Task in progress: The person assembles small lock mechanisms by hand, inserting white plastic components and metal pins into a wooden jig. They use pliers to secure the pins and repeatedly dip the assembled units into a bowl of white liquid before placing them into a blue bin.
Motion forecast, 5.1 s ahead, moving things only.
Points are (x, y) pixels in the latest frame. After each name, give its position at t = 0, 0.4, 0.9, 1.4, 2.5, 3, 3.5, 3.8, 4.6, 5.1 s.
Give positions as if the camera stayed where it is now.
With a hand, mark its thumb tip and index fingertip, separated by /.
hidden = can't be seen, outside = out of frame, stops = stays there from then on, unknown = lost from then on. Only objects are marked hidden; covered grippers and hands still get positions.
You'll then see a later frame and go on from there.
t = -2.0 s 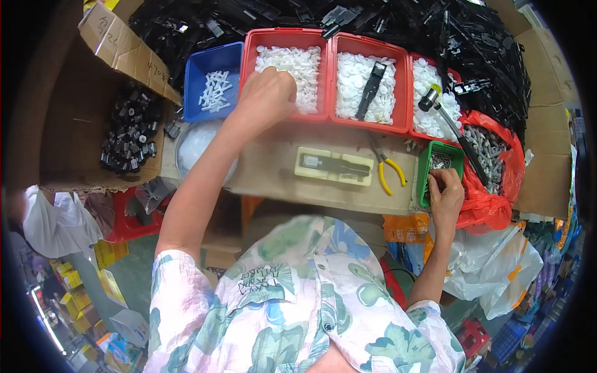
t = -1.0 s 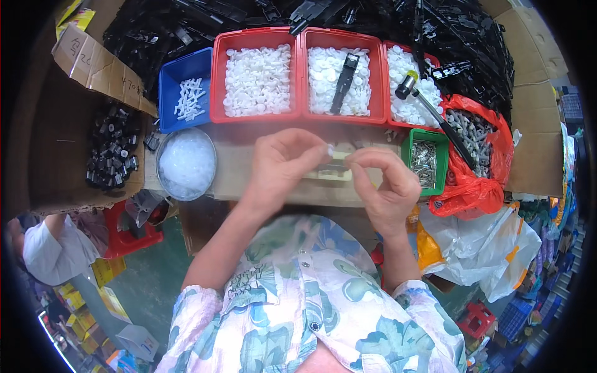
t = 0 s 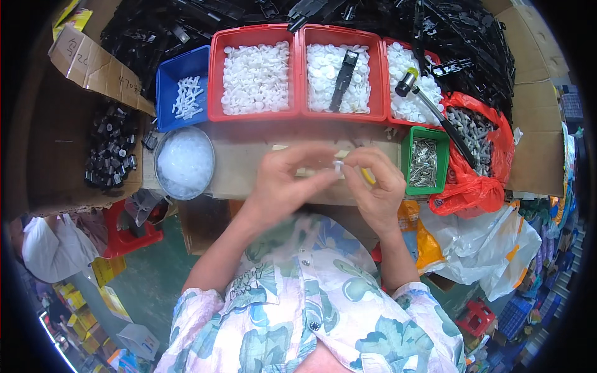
small white plastic gear: (338, 166) (319, 174) (297, 160) (300, 160) hidden hidden hidden hidden hidden hidden
small white plastic gear: hidden hidden hidden hidden hidden (347, 123) (340, 139) (338, 141) (313, 163) (302, 161)
thin metal pin: hidden hidden hidden hidden hidden (374, 144) (345, 139) hidden hidden hidden
left hand: (331, 176)/(330, 157) (323, 191)/(319, 162) (295, 189)/(295, 166) (299, 186)/(299, 166) (312, 85)/(315, 81) (341, 122)/(339, 118) (336, 139)/(336, 134) (330, 141)/(329, 135) (313, 175)/(309, 152) (300, 184)/(305, 169)
right hand: (344, 169)/(347, 161) (326, 176)/(330, 168) (308, 162)/(309, 156) (313, 161)/(311, 155) (420, 158)/(422, 156) (378, 149)/(377, 142) (349, 153)/(349, 138) (341, 157)/(342, 145) (321, 168)/(324, 162) (314, 166)/(317, 160)

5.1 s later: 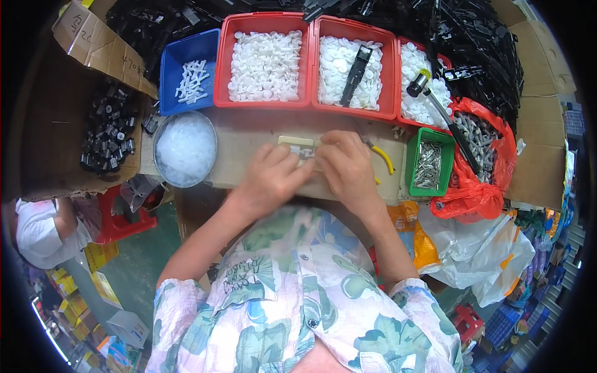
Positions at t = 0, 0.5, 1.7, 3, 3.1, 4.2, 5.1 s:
small white plastic gear: hidden hidden hidden (395, 130) (393, 130) (375, 130) (340, 152)
thin metal pin: hidden hidden hidden (398, 138) (397, 137) (375, 135) hidden
left hand: (304, 177)/(310, 162) (298, 176)/(307, 162) (399, 100)/(399, 94) (392, 130)/(387, 125) (390, 130)/(386, 126) (369, 134)/(367, 130) (347, 168)/(339, 149)
right hand: (320, 160)/(323, 154) (320, 163)/(321, 154) (422, 163)/(425, 162) (399, 143)/(405, 140) (398, 144)/(404, 140) (377, 143)/(382, 137) (349, 159)/(349, 151)

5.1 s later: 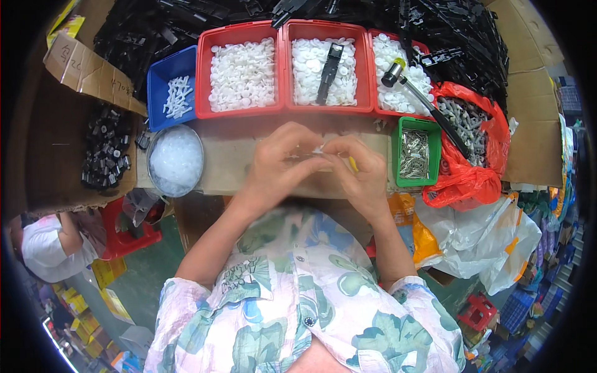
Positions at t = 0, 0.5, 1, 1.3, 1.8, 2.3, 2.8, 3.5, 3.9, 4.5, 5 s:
small white plastic gear: (319, 150) (305, 160) (299, 154) (299, 154) hidden hidden hidden hidden hidden hidden hidden
white plastic shaft: hidden hidden hidden hidden hidden hidden hidden hidden (173, 88) (171, 128) (172, 169)
gray plastic sleeve: hidden hidden hidden hidden hidden hidden hidden hidden hidden (449, 111) (341, 150)
left hand: (327, 165)/(318, 147) (314, 172)/(305, 154) (292, 183)/(292, 164) (296, 184)/(300, 164) (294, 181)/(298, 162) (293, 179)/(298, 161) (278, 180)/(275, 159) (187, 97)/(181, 91) (176, 92)/(170, 89) (199, 161)/(195, 156) (180, 163)/(177, 160)
right hand: (329, 156)/(328, 148) (316, 165)/(316, 158) (311, 156)/(311, 149) (311, 158)/(311, 152) (311, 163)/(305, 152) (393, 132)/(394, 122) (454, 116)/(459, 111) (471, 113)/(471, 109) (479, 118)/(479, 115) (452, 121)/(454, 113) (354, 155)/(352, 142)

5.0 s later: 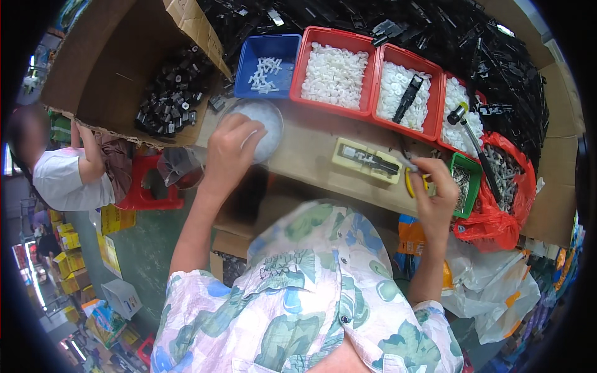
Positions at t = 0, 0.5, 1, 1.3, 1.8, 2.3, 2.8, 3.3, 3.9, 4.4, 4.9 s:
long black plastic cover: (408, 99) (408, 99) (408, 99) (408, 99) (408, 99) (408, 99) (408, 99) (408, 99) (410, 96) (386, 135) (377, 150)
white plastic shaft: (250, 136) (264, 163) (347, 172) (356, 172) (374, 159) (377, 160) (381, 164) (381, 165) (380, 163) (372, 159) hidden
gray plastic sleeve: (409, 165) (360, 171) (368, 178) (373, 173) (393, 163) (396, 163) (393, 163) (394, 164) (395, 165) (395, 165) hidden
left hand: (260, 134)/(258, 130) (254, 167)/(253, 163) (332, 170)/(334, 165) (346, 169)/(347, 166) (363, 172)/(365, 154) (364, 169)/(371, 152) (369, 166)/(375, 157) (368, 165)/(373, 159) (370, 164)/(373, 154) (364, 127)/(362, 110) (347, 139)/(348, 133)
right hand: (416, 173)/(418, 161) (372, 178)/(371, 166) (370, 187)/(372, 176) (375, 188)/(376, 177) (398, 172)/(399, 170) (399, 166)/(400, 166) (394, 166)/(401, 165) (393, 172)/(402, 169) (402, 107)/(414, 105) (403, 146)/(393, 142) (381, 167)/(389, 149)

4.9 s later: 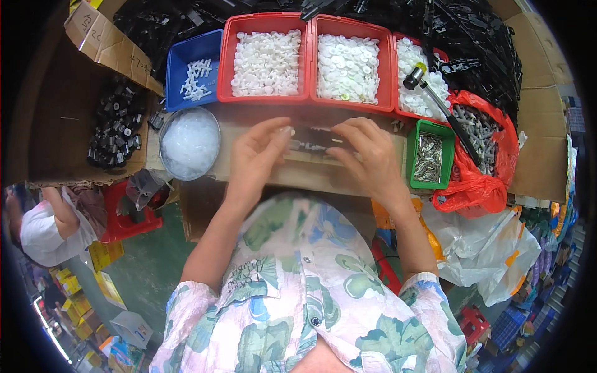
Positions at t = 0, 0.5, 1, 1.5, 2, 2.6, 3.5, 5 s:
mallet with yellow and black head: (441, 107) (441, 107) (441, 107) (404, 139) (374, 171) (373, 172) (344, 159) (447, 107)
long black plastic cover: (317, 137) (306, 145) (319, 150) (319, 150) (319, 150) (319, 150) (319, 150) (303, 152)
left hand: (286, 129)/(289, 122) (276, 134)/(278, 122) (322, 181)/(314, 129) (323, 184)/(319, 134) (326, 183)/(321, 134) (330, 183)/(322, 134) (326, 196)/(330, 165) (314, 156)/(313, 142)
right hand: (332, 152)/(338, 130) (329, 157)/(332, 138) (422, 108)/(429, 94) (408, 148)/(410, 138) (386, 184)/(385, 172) (377, 181)/(381, 169) (349, 165)/(353, 150) (386, 165)/(384, 159)

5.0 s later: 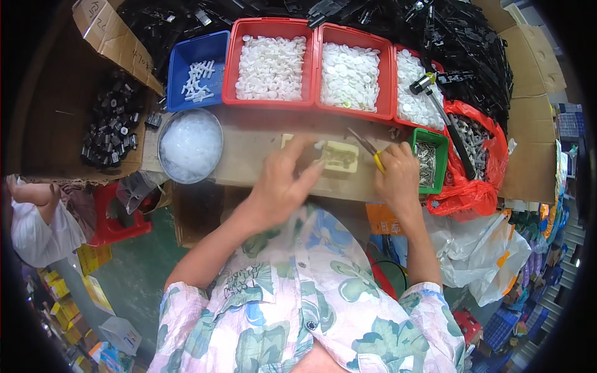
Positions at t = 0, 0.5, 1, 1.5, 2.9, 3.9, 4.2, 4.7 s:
yellow-handled pliers: (375, 155) (360, 178) (354, 202) (380, 154) stops
long black plastic cover: (310, 157) (318, 161) (290, 217) hidden hidden hidden hidden hidden
small metal motor: hidden hidden hidden hidden (139, 111) (259, 144) (258, 148) (278, 145)
left hand: (317, 161)/(315, 147) (329, 168)/(323, 156) (313, 192)/(323, 217) (202, 209)/(197, 203) (142, 110)/(138, 106) (252, 152)/(254, 136) (252, 153)/(252, 134) (273, 149)/(273, 136)
right hand: (382, 170)/(380, 164) (362, 189)/(358, 179) (356, 211)/(354, 204) (384, 173)/(383, 157) outside (297, 151)/(287, 143) (309, 146)/(307, 134) (326, 152)/(323, 144)

